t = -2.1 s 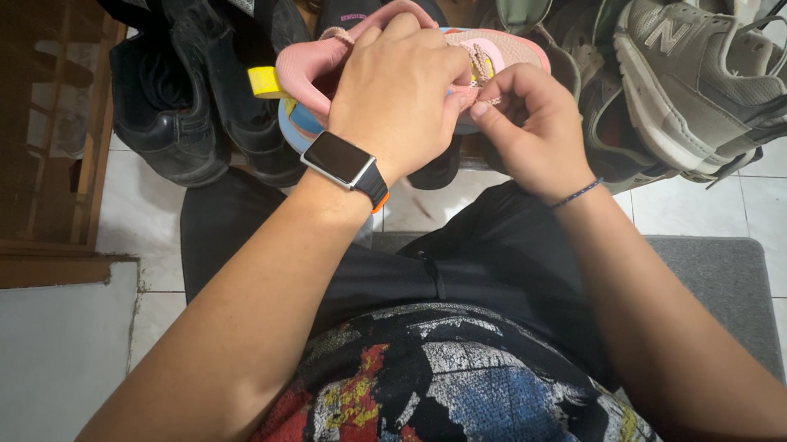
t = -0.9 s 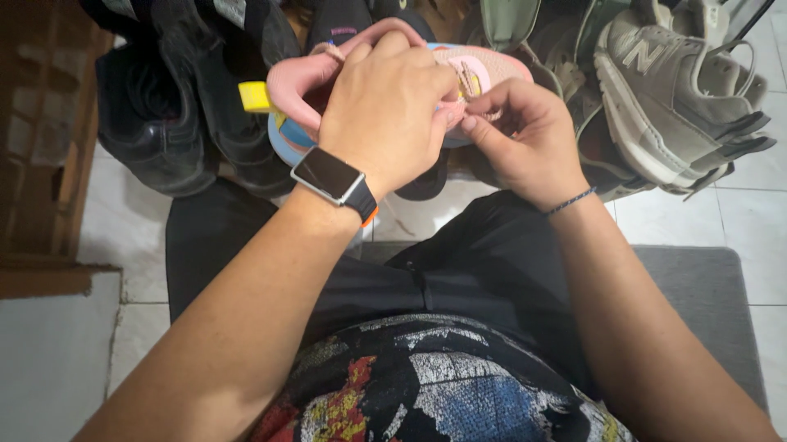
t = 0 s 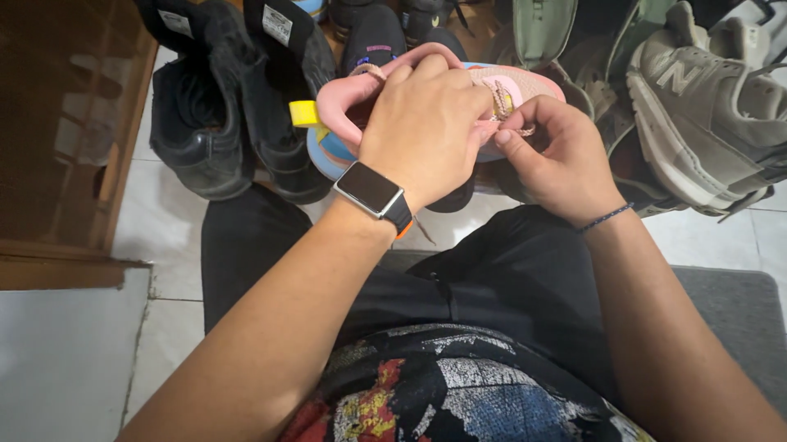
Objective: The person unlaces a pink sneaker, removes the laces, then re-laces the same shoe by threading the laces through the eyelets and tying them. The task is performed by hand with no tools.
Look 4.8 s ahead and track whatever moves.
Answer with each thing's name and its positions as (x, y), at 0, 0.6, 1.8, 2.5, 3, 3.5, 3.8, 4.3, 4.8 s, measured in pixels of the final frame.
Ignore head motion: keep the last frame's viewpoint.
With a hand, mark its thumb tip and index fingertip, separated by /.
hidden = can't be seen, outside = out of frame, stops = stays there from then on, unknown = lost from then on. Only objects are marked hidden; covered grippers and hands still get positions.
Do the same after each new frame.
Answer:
pink patterned shoelace: (505, 118) (505, 126) (499, 119) (503, 124) (501, 123) (504, 132) (505, 131) (507, 135) (504, 126)
right hand: (498, 135)/(505, 133) (498, 143)/(505, 148) (495, 142)/(498, 138) (510, 143)/(516, 145) (493, 142)/(502, 139) (506, 153)/(513, 153) (493, 154)/(502, 148) (519, 151)/(523, 153) (498, 148)/(504, 145)

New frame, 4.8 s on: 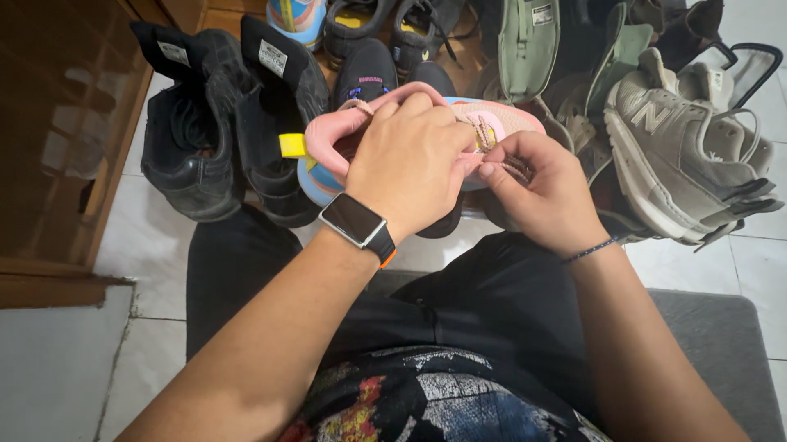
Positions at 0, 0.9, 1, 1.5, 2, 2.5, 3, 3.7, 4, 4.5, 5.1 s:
right hand: (484, 169)/(489, 167) (481, 175)/(490, 165) (480, 171)/(487, 164) (481, 166)/(490, 165) (508, 161)/(509, 166) (476, 164)/(483, 161) (514, 155)/(513, 153) (477, 166)/(485, 161) (500, 166)/(504, 169) (479, 165)/(484, 160) (495, 166)/(499, 158)

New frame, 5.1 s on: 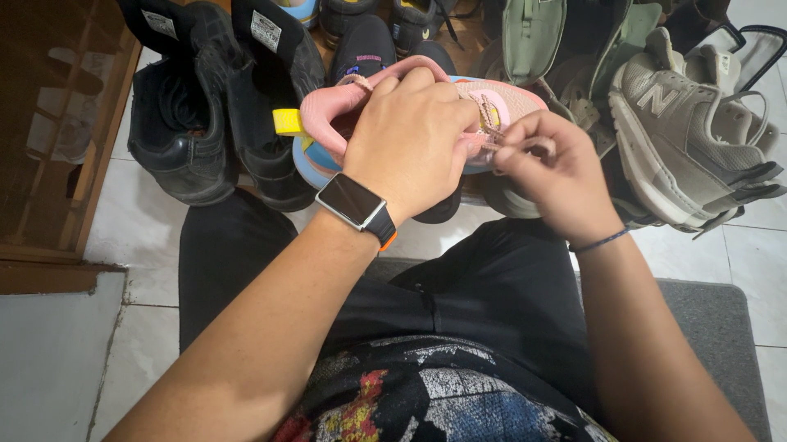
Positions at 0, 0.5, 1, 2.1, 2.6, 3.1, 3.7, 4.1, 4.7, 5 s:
right hand: (500, 153)/(505, 144) (496, 150)/(497, 151) (483, 155)/(491, 144) (484, 149)/(490, 146) (514, 144)/(514, 147) (480, 147)/(488, 142) (497, 160)/(506, 147) (488, 154)/(494, 148) (480, 154)/(491, 144) (487, 156)/(495, 149)

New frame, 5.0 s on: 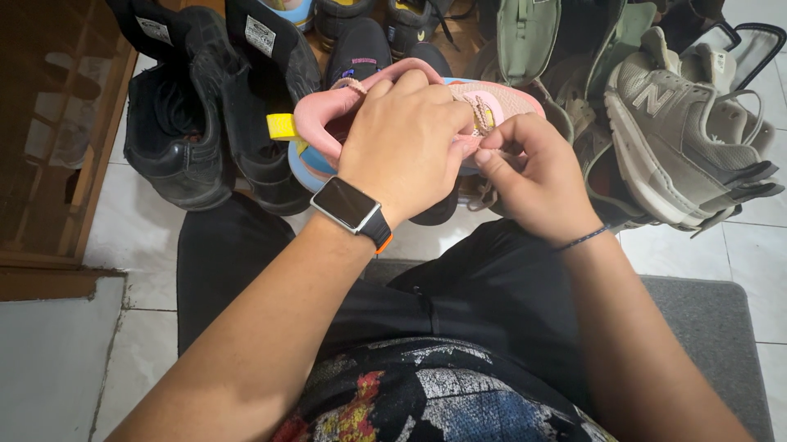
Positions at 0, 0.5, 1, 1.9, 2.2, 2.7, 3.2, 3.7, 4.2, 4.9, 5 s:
right hand: (482, 157)/(490, 151) (509, 150)/(510, 148) (484, 152)/(488, 143) (495, 145)/(495, 145) (502, 147)/(502, 148) (527, 134)/(519, 140) (479, 155)/(485, 138) (510, 129)/(508, 138) (465, 193)/(469, 189) (480, 142)/(495, 144) (478, 144)/(489, 148)

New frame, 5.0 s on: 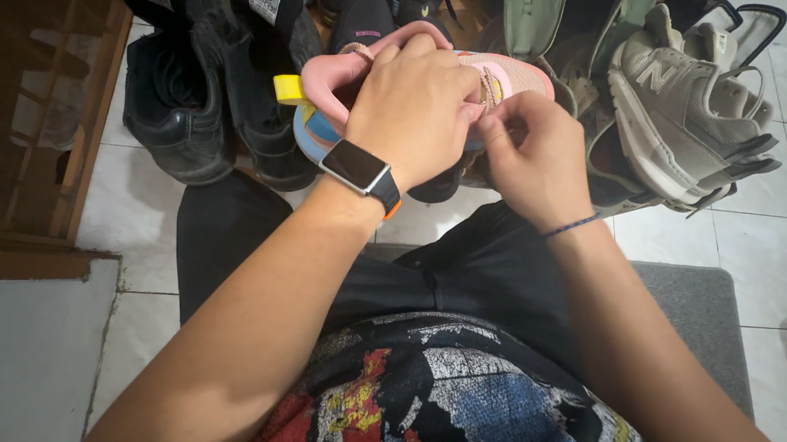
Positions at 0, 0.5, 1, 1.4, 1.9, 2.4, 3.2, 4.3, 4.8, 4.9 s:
pink patterned shoelace: (489, 103) (475, 73) (477, 74) (485, 73) (486, 72) (475, 70) (485, 75) (493, 81) (480, 71) (482, 69)
right hand: (487, 121)/(498, 127) (484, 85)/(488, 73) (480, 87)/(489, 77) (499, 73)/(500, 71) (493, 64)/(495, 65) (477, 71)/(477, 67) (494, 51)/(492, 54) (529, 31)/(527, 35) (479, 67)/(485, 63) (478, 65)/(486, 61)

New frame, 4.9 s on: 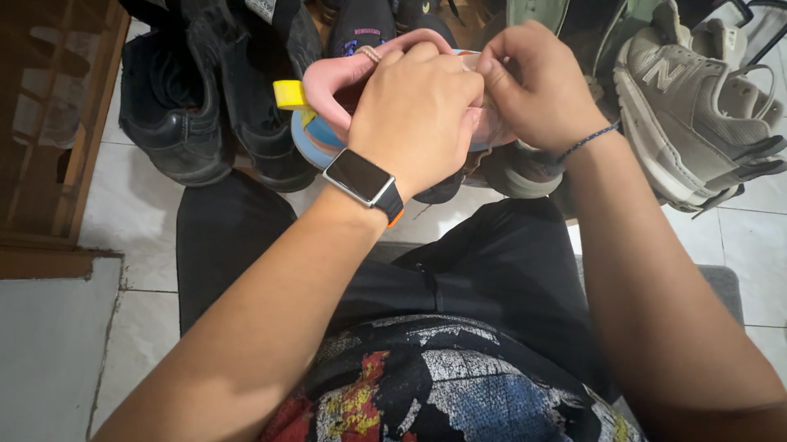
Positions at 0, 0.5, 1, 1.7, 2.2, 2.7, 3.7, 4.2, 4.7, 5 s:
right hand: (479, 65)/(488, 61) (540, 26)/(538, 35) (493, 69)/(478, 43) (538, 18)/(536, 26) (487, 65)/(475, 32) (482, 67)/(489, 61) (482, 71)/(476, 62) (491, 58)/(489, 57) (490, 69)/(481, 50) (519, 29)/(514, 40)

